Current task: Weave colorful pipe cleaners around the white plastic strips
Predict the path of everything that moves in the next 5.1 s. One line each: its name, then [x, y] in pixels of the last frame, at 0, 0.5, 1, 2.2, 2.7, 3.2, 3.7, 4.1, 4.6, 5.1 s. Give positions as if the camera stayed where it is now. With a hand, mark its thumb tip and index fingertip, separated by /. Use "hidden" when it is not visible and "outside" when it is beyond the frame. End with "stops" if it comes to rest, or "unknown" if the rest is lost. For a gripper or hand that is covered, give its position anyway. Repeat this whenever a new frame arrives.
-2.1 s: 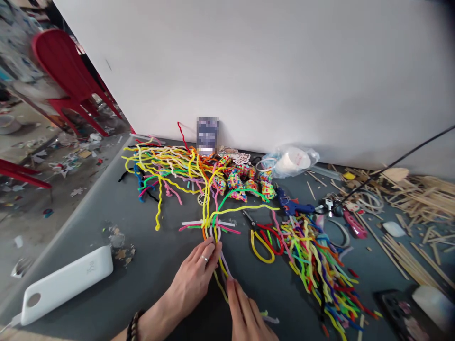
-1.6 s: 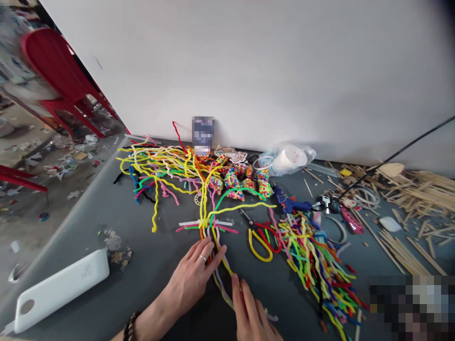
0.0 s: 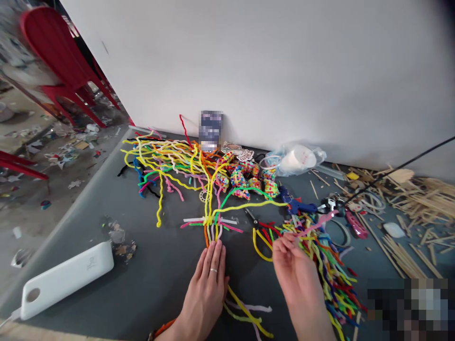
short pink pipe cleaner: [313, 226] [206, 225] [209, 228] stops
left hand: [227, 274]/[227, 249] [228, 274]/[225, 249] [228, 274]/[225, 250] [200, 235]/[209, 228] [200, 239]/[209, 229] [206, 244]/[216, 229] [206, 244]/[218, 230] [208, 242]/[217, 228] [207, 242]/[217, 228] [206, 242]/[214, 233]
right hand: [291, 234]/[294, 242] [228, 240]/[218, 232] [233, 232]/[221, 232] [231, 238]/[221, 228] [231, 241]/[222, 229] [231, 239]/[221, 230] [225, 217]/[223, 213] [223, 208]/[224, 205] [228, 214]/[228, 213] [219, 227]/[219, 224]

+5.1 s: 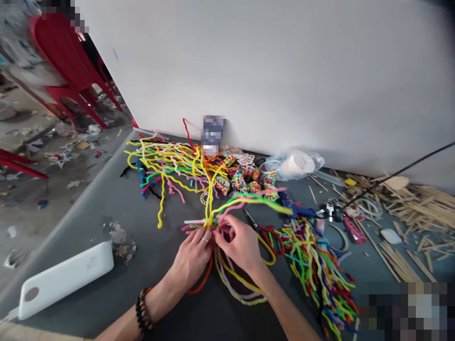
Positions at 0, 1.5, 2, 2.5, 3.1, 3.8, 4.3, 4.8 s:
left hand: [206, 244]/[214, 235] [207, 249]/[220, 231] [207, 251]/[220, 233] [209, 249]/[217, 234] [209, 249]/[217, 235] [203, 247]/[214, 236] [205, 251]/[222, 235] [207, 252]/[225, 236]

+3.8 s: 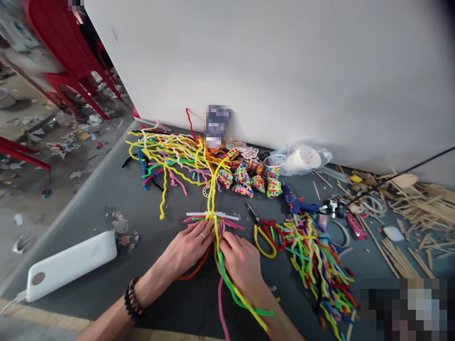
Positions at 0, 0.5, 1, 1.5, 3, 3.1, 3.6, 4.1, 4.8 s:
left hand: [205, 239]/[216, 229] [207, 243]/[224, 228] [209, 244]/[226, 230] [211, 244]/[221, 231] [209, 243]/[215, 235] [209, 244]/[218, 234] [212, 245]/[218, 235] [198, 245]/[217, 241] [200, 212]/[210, 210]
right hand: [227, 244]/[220, 246] [225, 263]/[214, 260] [215, 289]/[204, 279] [223, 232]/[219, 228] [219, 224]/[215, 227] [217, 214]/[215, 212] [216, 220]/[215, 226] [213, 227]/[207, 228] [216, 239]/[207, 229]

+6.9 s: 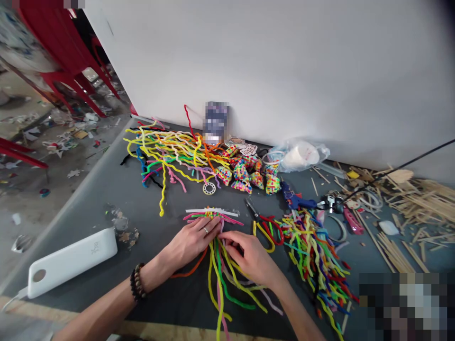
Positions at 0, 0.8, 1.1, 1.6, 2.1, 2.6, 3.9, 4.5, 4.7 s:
left hand: [209, 235]/[222, 226] [212, 236]/[221, 230] [213, 236]/[218, 233] [212, 236]/[216, 234] [212, 236]/[217, 234] [207, 232]/[222, 224] [204, 233]/[221, 225] stops
right hand: [230, 244]/[217, 238] [228, 223]/[224, 225] [229, 220]/[225, 224] [223, 212]/[225, 216] [222, 202]/[225, 204] [221, 230]/[220, 231] [227, 240]/[216, 228] [229, 253]/[221, 248] [225, 261]/[221, 253]

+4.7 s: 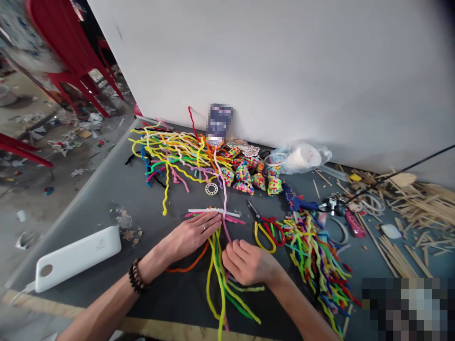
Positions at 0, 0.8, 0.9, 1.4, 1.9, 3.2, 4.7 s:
left hand: [204, 232]/[223, 223] [208, 235]/[224, 227] [208, 235]/[224, 229] [210, 237]/[224, 227] [208, 236]/[225, 225] [201, 232]/[216, 229] [192, 233]/[217, 231]
right hand: [227, 260]/[223, 252] [228, 239]/[218, 235] [228, 234]/[218, 228] [228, 222]/[224, 222] [221, 203]/[219, 201] [224, 247]/[224, 244] [228, 249]/[221, 250]

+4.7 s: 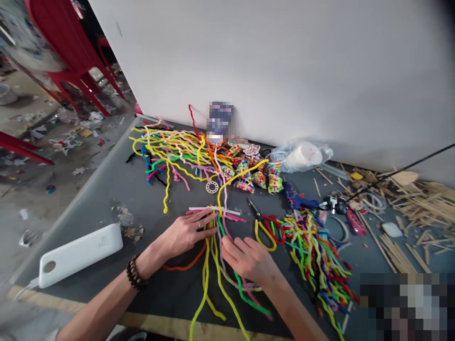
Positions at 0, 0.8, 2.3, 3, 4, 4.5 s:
left hand: [193, 231]/[218, 229] [201, 233]/[218, 228] [210, 236]/[222, 221] [200, 232]/[215, 221] [196, 231]/[213, 223] [201, 232]/[213, 223]
right hand: [229, 247]/[221, 247] [225, 220]/[222, 223] [217, 209]/[214, 190] [221, 204]/[227, 198] [217, 240]/[214, 241] [218, 247]/[213, 251]

